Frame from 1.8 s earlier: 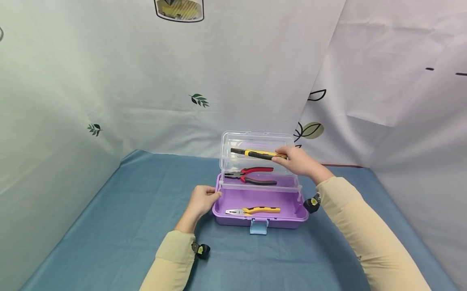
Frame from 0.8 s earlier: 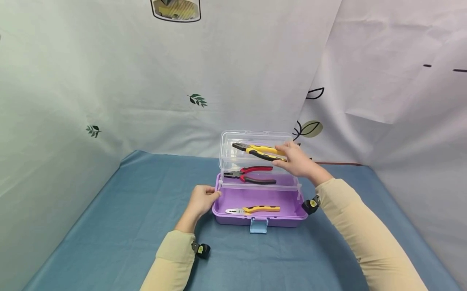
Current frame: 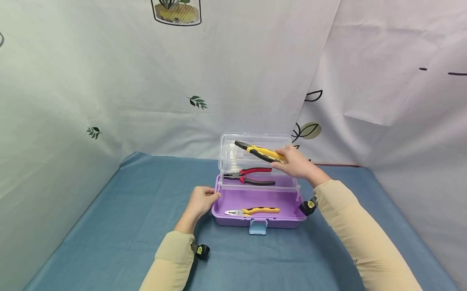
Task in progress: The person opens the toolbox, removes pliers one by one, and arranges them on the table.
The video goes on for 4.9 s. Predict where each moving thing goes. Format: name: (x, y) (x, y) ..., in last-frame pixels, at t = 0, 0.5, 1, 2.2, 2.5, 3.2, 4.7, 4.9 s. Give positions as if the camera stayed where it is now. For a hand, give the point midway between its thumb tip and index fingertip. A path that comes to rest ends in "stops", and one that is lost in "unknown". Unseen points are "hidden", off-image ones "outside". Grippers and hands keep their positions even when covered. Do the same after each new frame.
large yellow and black pliers: (262, 153) (261, 152) (261, 152) (267, 152) (271, 154) (281, 159) (293, 161) (295, 160)
right hand: (271, 158) (270, 160) (269, 160) (276, 157) (280, 159) (292, 169) (304, 172) (305, 172)

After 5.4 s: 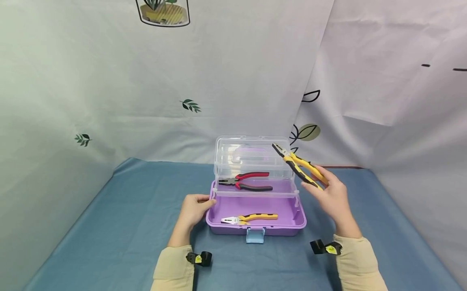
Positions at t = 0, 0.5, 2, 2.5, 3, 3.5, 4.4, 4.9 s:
large yellow and black pliers: (298, 164) (303, 163) (318, 167) (317, 173) (319, 180) (322, 184) (325, 189) (327, 191)
right hand: (307, 175) (312, 175) (328, 179) (325, 184) (329, 191) (332, 196) (334, 202) (335, 203)

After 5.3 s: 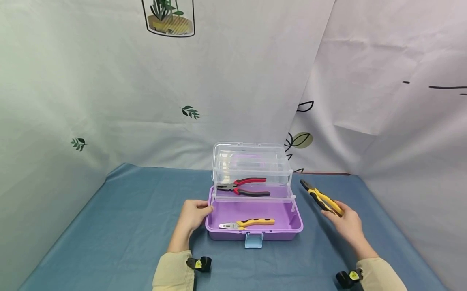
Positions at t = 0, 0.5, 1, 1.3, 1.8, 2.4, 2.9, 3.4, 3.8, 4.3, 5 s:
large yellow and black pliers: (321, 197) (320, 200) (320, 201) (320, 203) (319, 203) (318, 205) (317, 207) stops
right hand: (329, 209) (329, 210) (329, 211) (329, 212) (327, 214) (325, 218) (324, 221) (323, 223) (322, 226) (321, 227) (318, 219)

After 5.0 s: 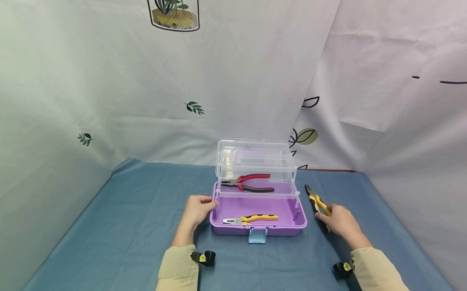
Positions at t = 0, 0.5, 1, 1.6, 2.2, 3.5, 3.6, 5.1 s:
right hand: (322, 216) (319, 206) (314, 202) (309, 197) (306, 193) (297, 188) (296, 187) (278, 188)

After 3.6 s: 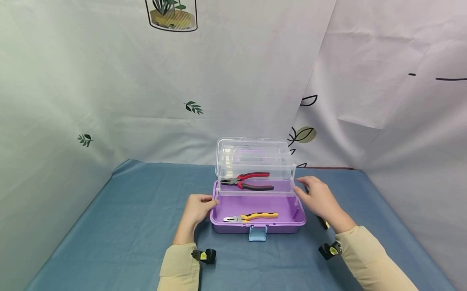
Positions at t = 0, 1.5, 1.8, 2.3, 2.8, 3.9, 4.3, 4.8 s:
right hand: (295, 185) (277, 186) (274, 186) (268, 187) (262, 188) (260, 193) (259, 190) (262, 193)

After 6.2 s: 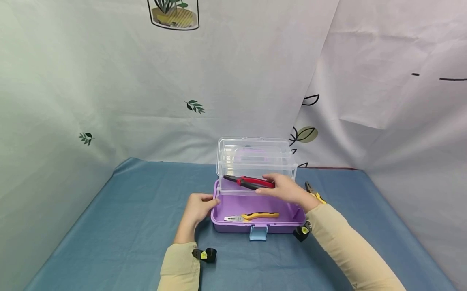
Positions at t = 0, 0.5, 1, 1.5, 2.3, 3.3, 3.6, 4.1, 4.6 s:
red and black pliers: (248, 182) (248, 181) (250, 181) (252, 181) (259, 183) (268, 185) (271, 184) (278, 182) (286, 181)
right hand: (257, 185) (255, 189) (255, 185) (257, 185) (266, 188) (276, 192) (279, 191) (286, 191) (294, 190)

